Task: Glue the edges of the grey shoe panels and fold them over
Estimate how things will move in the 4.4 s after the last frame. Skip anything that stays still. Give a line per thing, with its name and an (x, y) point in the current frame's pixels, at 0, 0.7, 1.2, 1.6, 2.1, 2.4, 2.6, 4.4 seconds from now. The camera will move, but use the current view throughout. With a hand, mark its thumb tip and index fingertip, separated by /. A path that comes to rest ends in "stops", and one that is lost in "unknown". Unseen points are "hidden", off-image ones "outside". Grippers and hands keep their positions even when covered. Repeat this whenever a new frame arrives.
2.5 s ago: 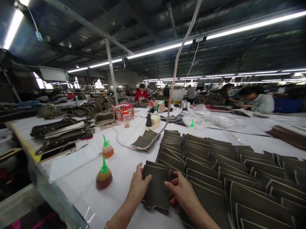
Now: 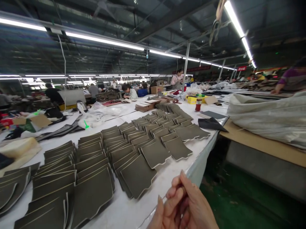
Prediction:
right hand: (180, 172)/(174, 187) (190, 186)/(186, 186) (186, 187)/(183, 189) (187, 188)/(185, 195) (195, 190)/(195, 200) (193, 192)/(189, 194) (193, 192)/(189, 194) (185, 195)/(183, 209)

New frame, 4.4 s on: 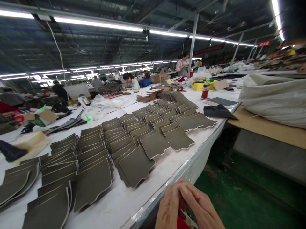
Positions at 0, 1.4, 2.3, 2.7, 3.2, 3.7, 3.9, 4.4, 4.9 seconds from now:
left hand: (176, 194)/(178, 183) (178, 191)/(186, 195) (178, 192)/(190, 198) (179, 191)/(193, 204) (179, 192)/(191, 206) (178, 192)/(189, 201) (177, 191)/(188, 203) (175, 188)/(183, 196) (171, 193)/(178, 189)
right hand: (178, 187)/(176, 200) (186, 183)/(190, 200) (179, 194)/(174, 203) (178, 194)/(176, 207) (177, 196)/(175, 208) (175, 196)/(176, 209) (176, 195)/(173, 207) (176, 198)/(172, 203) (179, 202)/(176, 213)

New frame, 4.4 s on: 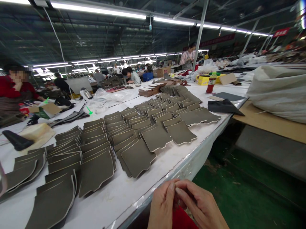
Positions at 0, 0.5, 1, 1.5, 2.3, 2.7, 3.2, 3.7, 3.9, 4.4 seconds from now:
left hand: (176, 180)/(184, 187) (172, 184)/(179, 181) (175, 183)/(182, 185) (176, 184)/(183, 193) (174, 180)/(179, 201) (172, 182)/(180, 195) (174, 183)/(183, 192) (175, 183)/(183, 199) (173, 183)/(185, 193) (180, 187)/(191, 198)
right hand: (177, 189)/(172, 194) (179, 193)/(176, 203) (178, 192)/(179, 203) (185, 187)/(185, 197) (176, 188)/(175, 198) (176, 192)/(170, 195) (177, 191)/(177, 201) (179, 181)/(181, 191) (191, 180)/(191, 188) (219, 197)/(216, 193)

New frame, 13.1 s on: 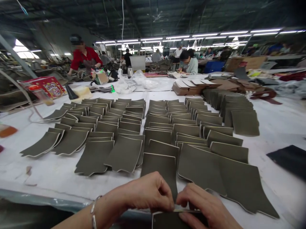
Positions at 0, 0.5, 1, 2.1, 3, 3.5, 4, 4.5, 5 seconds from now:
grey shoe panel: (175, 221) outside outside outside outside outside outside outside outside
left hand: (169, 209)/(169, 213) (169, 216)/(169, 221) (168, 226)/outside outside outside outside outside outside outside
right hand: (183, 208)/(178, 211) (183, 215)/(179, 219) (181, 223)/outside outside outside unknown

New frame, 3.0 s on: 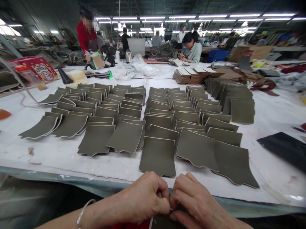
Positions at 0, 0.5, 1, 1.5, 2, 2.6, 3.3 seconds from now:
grey shoe panel: (167, 222) (169, 220) (170, 218) (159, 213) (161, 216) (166, 220) (167, 220)
left hand: (163, 209)/(164, 212) (156, 201)/(161, 205) outside/(178, 222) (158, 211)/(165, 197) (155, 202)/(157, 215) (166, 206)/(170, 222) (162, 207)/(156, 221)

